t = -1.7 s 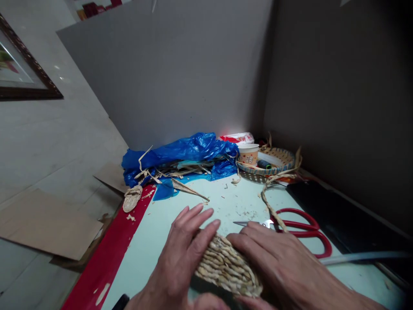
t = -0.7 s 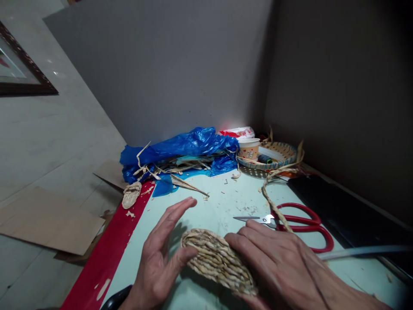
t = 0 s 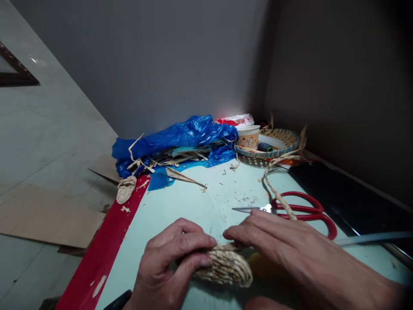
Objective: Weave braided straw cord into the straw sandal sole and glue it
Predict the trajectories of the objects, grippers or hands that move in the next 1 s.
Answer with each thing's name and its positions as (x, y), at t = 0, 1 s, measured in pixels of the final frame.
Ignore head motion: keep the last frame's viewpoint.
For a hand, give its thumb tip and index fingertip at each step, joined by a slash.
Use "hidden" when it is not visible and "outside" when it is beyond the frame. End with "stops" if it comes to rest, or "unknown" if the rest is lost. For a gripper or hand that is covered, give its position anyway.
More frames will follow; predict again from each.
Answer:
woven straw sandal sole: (219, 265) (234, 297)
left hand: (205, 251)/(220, 249) (222, 277)/(236, 269)
right hand: (244, 285)/(235, 252) (244, 241)/(249, 267)

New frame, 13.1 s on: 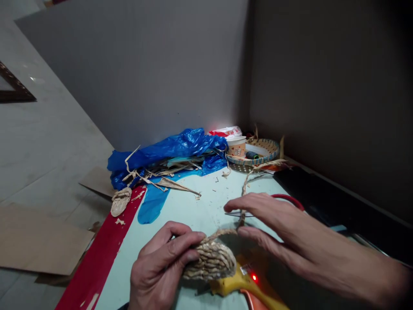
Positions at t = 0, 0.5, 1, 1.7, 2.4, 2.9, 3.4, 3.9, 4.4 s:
woven straw sandal sole: (208, 261) (214, 263) (215, 261) (212, 257) (211, 252) (208, 247) (201, 234) (206, 257) (208, 273)
braided straw cord: (242, 219) (262, 199) (279, 202) (281, 205) (278, 207) (276, 208) (261, 200) (265, 186) (263, 195)
left hand: (197, 246)/(206, 236) (205, 249)/(213, 236) (204, 246)/(214, 236) (199, 242)/(210, 235) (197, 238)/(208, 230) (199, 232)/(206, 223) (196, 218)/(192, 203) (187, 217)/(201, 208) (201, 231)/(203, 221)
right hand: (243, 224)/(230, 210) (248, 237)/(245, 247) (254, 242)/(262, 264) (251, 234)/(266, 264) unknown

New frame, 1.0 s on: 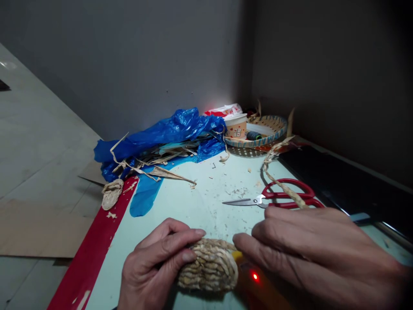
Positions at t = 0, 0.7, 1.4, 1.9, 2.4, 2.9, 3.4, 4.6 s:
woven straw sandal sole: (206, 266) (204, 260) (203, 253) (199, 248) (191, 232) (196, 261) (198, 283) (185, 259)
braided straw cord: (290, 193) (292, 196) (288, 198) (285, 199) (265, 191) (272, 172) (270, 186) (249, 190)
left hand: (195, 245)/(206, 237) (190, 240)/(202, 234) (188, 235)/(199, 228) (190, 229)/(198, 218) (185, 215)/(182, 196) (170, 218)/(189, 204) (188, 233)/(191, 219) (178, 225)/(179, 210)
right hand: (256, 246)/(266, 274) (251, 236)/(270, 271) unknown

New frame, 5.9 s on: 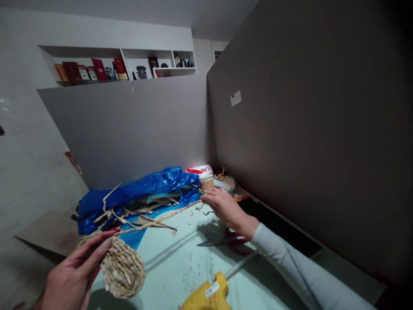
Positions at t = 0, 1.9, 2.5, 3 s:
woven straw sandal sole: (121, 268) (157, 305) (156, 306) (163, 309)
braided straw cord: (169, 215) (161, 265) (167, 255) (166, 256)
left hand: (114, 238)/(112, 232) (157, 279)/(156, 271) (162, 280)/(158, 261) (171, 292)/(166, 269)
right hand: (201, 208)/(201, 202) (178, 261)/(163, 266) (178, 248)/(166, 251) (171, 250)/(161, 253)

